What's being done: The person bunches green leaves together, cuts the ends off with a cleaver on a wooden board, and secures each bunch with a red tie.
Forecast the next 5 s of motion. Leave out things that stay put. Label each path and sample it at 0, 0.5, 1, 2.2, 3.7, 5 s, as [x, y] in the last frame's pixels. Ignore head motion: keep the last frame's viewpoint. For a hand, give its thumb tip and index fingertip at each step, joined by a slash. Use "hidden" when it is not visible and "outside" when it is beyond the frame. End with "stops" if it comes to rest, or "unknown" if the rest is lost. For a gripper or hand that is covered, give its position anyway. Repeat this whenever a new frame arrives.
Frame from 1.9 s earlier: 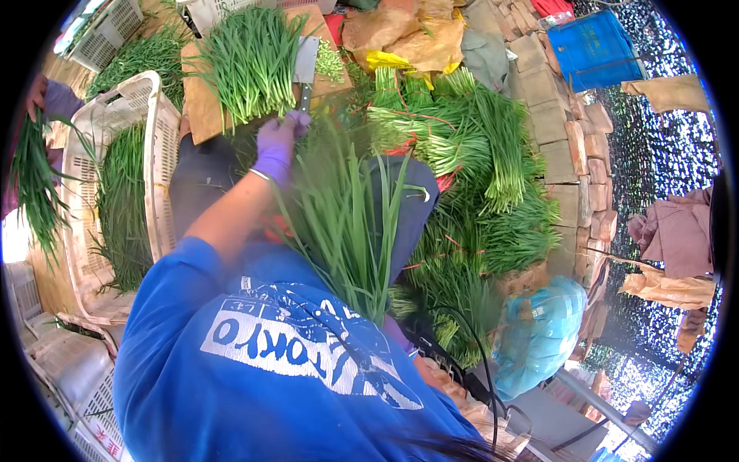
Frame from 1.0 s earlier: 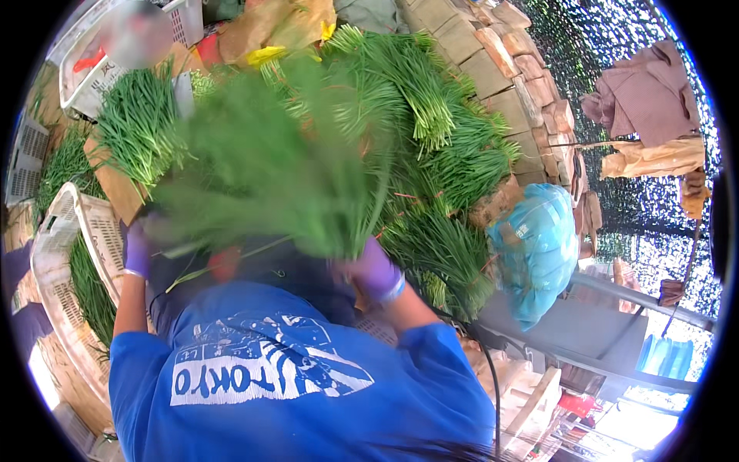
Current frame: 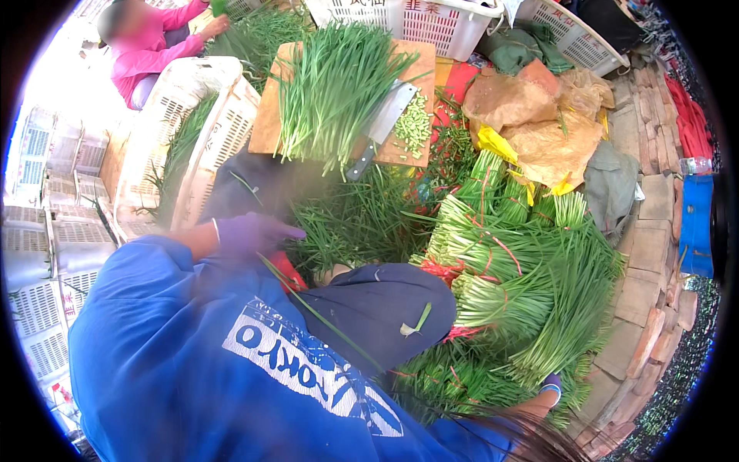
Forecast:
large bunch of green leaves: [333, 95] [333, 95] [333, 95] [333, 105] [341, 98] [306, 120]
left hand: [274, 251]/[294, 235] [263, 171]/[270, 154] [236, 162]/[244, 150] [333, 143]/[312, 117] [349, 141]/[301, 105] [250, 266]/[253, 256]
right hand: [549, 371]/[557, 371] [422, 147]/[429, 138] [395, 187]/[385, 168] [333, 117]/[351, 133] [467, 274]/[458, 250] [257, 253]/[265, 214]

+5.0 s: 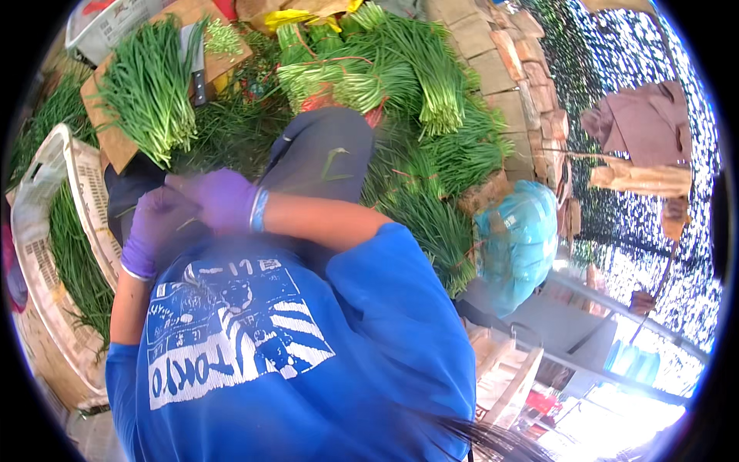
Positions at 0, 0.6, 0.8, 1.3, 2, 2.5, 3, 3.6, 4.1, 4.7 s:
large bunch of green leaves: [150, 90] [150, 90] [150, 90] [150, 90] [150, 90] [150, 90] [129, 87] [140, 83] [158, 90] [158, 90]
red tie: hidden [177, 194] [174, 185] [123, 204] hidden hidden [140, 121] hidden hidden hidden
left hand: [197, 220]/[192, 212] [121, 198]/[116, 202] [125, 182]/[121, 191] [112, 188]/[112, 197] [125, 139]/[125, 142] [136, 131]/[141, 131] [152, 125]/[146, 132] [154, 121]/[152, 128] [143, 127]/[144, 131] [142, 129]/[143, 134]
right hand: [192, 212]/[173, 176] [230, 195]/[228, 207] [225, 191]/[227, 198] [207, 178]/[206, 175] [214, 70]/[221, 72] [170, 85]/[164, 81] [146, 119]/[140, 117] [143, 111]/[145, 111] [224, 75]/[230, 61] [212, 70]/[219, 68]

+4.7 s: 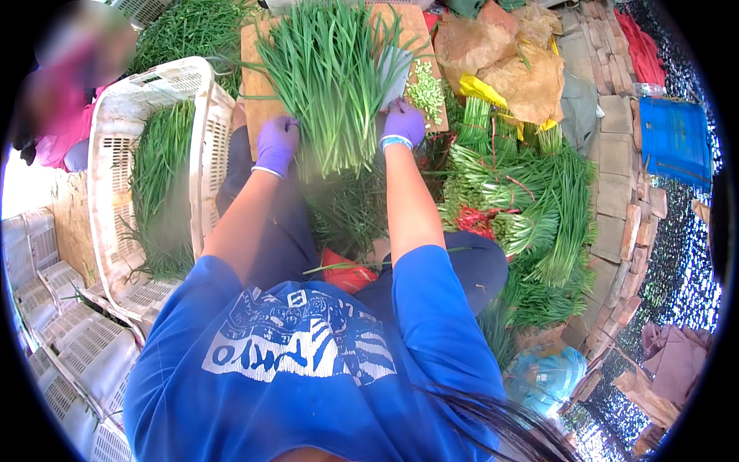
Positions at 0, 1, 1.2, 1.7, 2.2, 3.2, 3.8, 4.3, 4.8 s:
large bunch of green leaves: [329, 90] [319, 73] [319, 73] [317, 81] [317, 81] [317, 81] [317, 74] [318, 76] [318, 69]
left hand: [295, 121]/[293, 124] [305, 122]/[310, 121] [307, 122]/[315, 119] [310, 152]/[318, 153] [331, 266]/[323, 252] [308, 131]/[293, 126] [306, 116]/[309, 121] [305, 122]/[305, 119] [310, 117]/[311, 116]
right hand: [391, 103]/[397, 102] [319, 119]/[325, 119] [324, 122]/[328, 124] [325, 114]/[328, 115] [320, 108]/[323, 108] stops

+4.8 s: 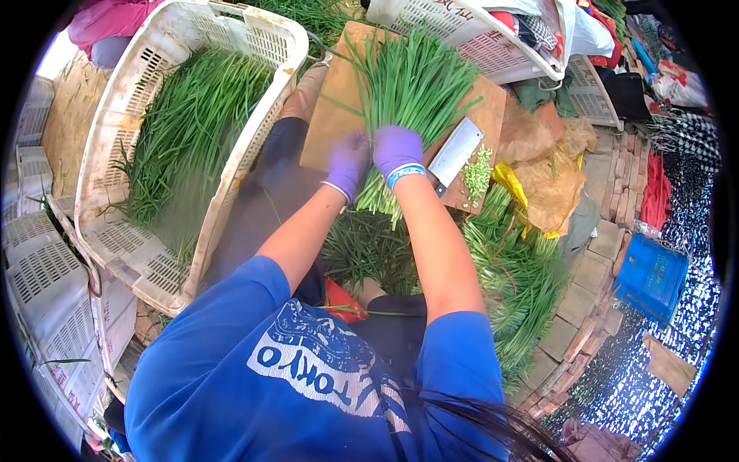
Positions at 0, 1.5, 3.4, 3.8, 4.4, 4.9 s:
large bunch of green leaves: [406, 106] [404, 109] [457, 87] [419, 123] [358, 128] [345, 118]
cleaver with black handle: [455, 154] [455, 154] hidden hidden hidden [430, 129]
left hand: [367, 141]/[366, 140] [368, 150]/[371, 144] [404, 167]/[416, 114] [400, 147]/[410, 120] [346, 240]/[351, 224] [401, 177]/[451, 137]
right hand: [381, 144]/[382, 145] [371, 145]/[378, 144] [410, 159]/[429, 117] [393, 144]/[416, 118] [420, 116]/[449, 78] [417, 167]/[430, 173]

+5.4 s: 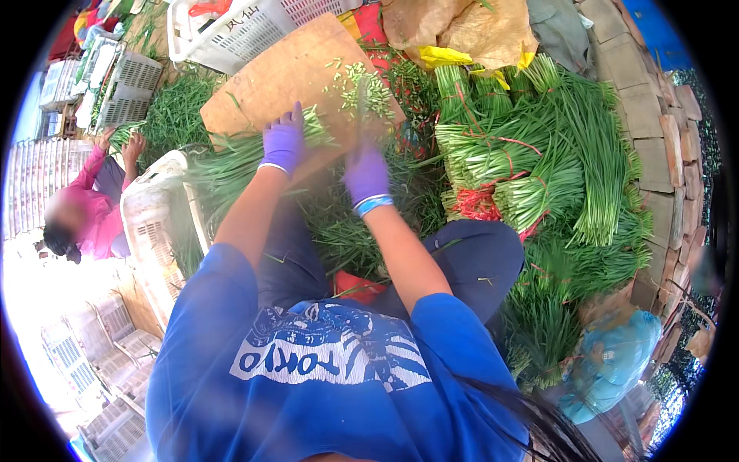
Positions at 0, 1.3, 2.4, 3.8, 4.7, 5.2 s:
cleaver with black handle: [363, 110] [324, 109] [327, 112] [321, 116] stops
left hand: [312, 150]/[296, 101] [318, 138]/[313, 128] [273, 181]/[261, 117] [285, 163]/[275, 113] [293, 168]/[271, 116] [287, 161]/[272, 112]
right hand: [350, 151]/[357, 142] [329, 153]/[337, 148] [315, 150]/[333, 134] [308, 185]/[297, 158] [318, 174]/[296, 155] [275, 188]/[280, 197]

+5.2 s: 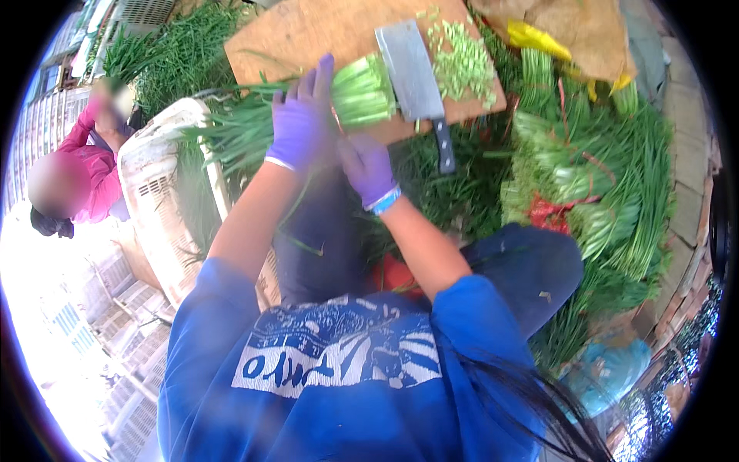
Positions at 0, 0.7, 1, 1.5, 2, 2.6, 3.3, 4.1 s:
large bunch of green leaves: [289, 113] [297, 108] [296, 111] [295, 109] [292, 115] [294, 155] [372, 280] [406, 251]
red tie: [336, 118] [336, 104] [332, 101] [339, 110] [295, 120] [217, 147] [353, 245] [443, 165]
left hand: [339, 120]/[332, 56] [343, 115]/[333, 55] [339, 111]/[334, 56] [334, 116]/[333, 60] [338, 103]/[327, 73] [307, 184]/[285, 96] [340, 313]/[381, 236] [421, 282]/[387, 195]
right hand: [329, 159]/[333, 169] [345, 146]/[349, 119] [337, 146]/[338, 123] [345, 132]/[339, 154] [304, 65]/[303, 93] [474, 244]/[475, 201] [365, 292]/[425, 175] [390, 299]/[384, 247]

